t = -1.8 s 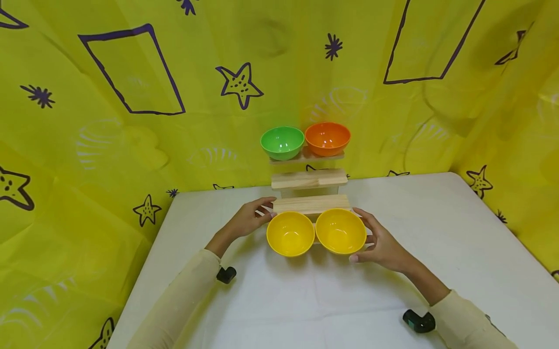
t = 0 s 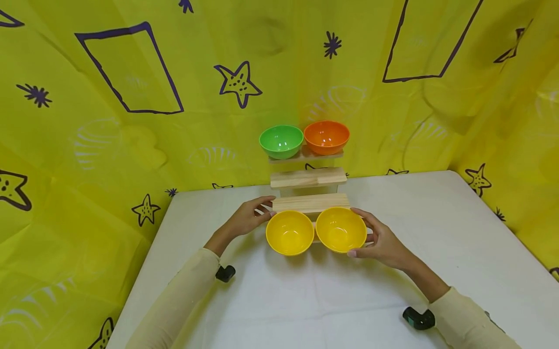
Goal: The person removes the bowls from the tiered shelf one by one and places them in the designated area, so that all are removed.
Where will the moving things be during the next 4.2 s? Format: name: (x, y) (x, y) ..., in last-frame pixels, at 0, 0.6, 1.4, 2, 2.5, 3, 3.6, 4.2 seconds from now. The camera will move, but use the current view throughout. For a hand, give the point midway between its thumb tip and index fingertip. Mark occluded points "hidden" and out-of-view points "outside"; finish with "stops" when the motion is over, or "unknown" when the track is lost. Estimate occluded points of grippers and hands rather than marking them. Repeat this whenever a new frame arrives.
yellow plastic bowl: (341, 230) (343, 230) (345, 230) (350, 234) (353, 241) (353, 254) (351, 276) (337, 292)
right hand: (353, 231) (355, 230) (357, 230) (362, 234) (366, 242) (368, 253) (365, 273) (351, 288)

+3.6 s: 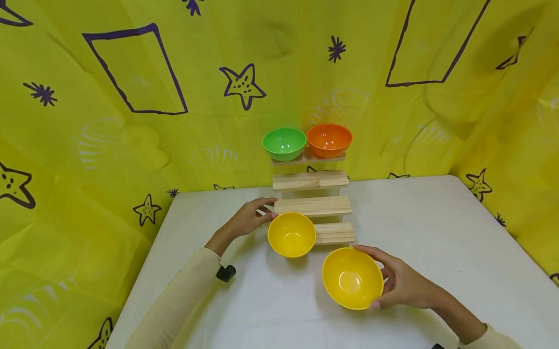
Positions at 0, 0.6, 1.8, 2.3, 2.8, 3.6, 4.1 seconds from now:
yellow plastic bowl: (353, 278) (339, 294) (308, 302) (294, 304) (280, 304) (266, 306) (261, 307)
right hand: (367, 275) (353, 290) (320, 296) (306, 298) (292, 299) (277, 299) (272, 301)

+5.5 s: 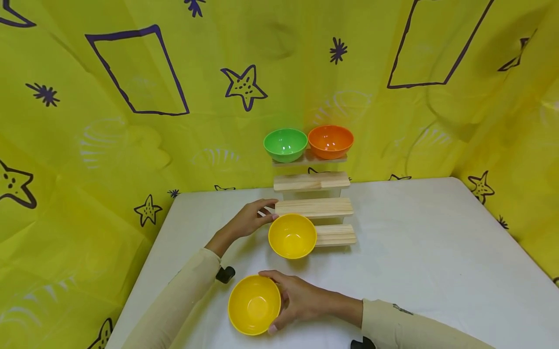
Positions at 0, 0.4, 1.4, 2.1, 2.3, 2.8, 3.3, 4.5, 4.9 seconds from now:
right hand: (267, 300) (271, 299) (303, 305) (326, 290) (326, 278) (327, 250) (317, 238) (302, 236) (300, 236)

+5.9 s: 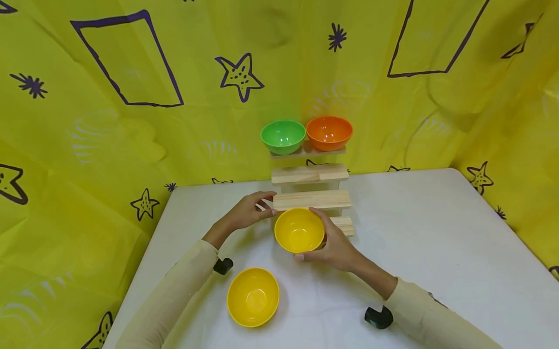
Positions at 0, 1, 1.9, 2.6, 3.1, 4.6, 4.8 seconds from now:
yellow plastic bowl: (300, 231) (307, 237) (312, 251) (313, 265) (313, 277) (309, 291) (309, 291)
right hand: (306, 231) (315, 237) (322, 250) (324, 263) (322, 275) (318, 288) (318, 288)

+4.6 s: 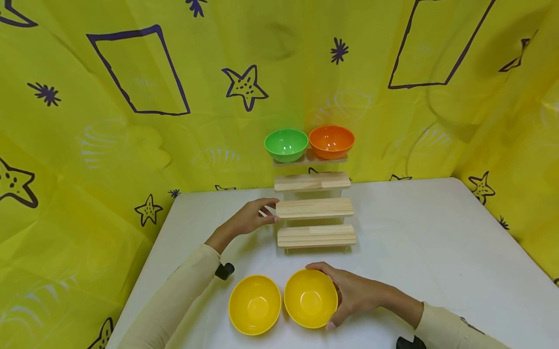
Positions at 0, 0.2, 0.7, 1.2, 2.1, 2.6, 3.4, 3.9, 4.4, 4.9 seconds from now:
right hand: (320, 295) (320, 295) (320, 294) (320, 294) (341, 244) (359, 194) (366, 158) (361, 146) (355, 140) (349, 138)

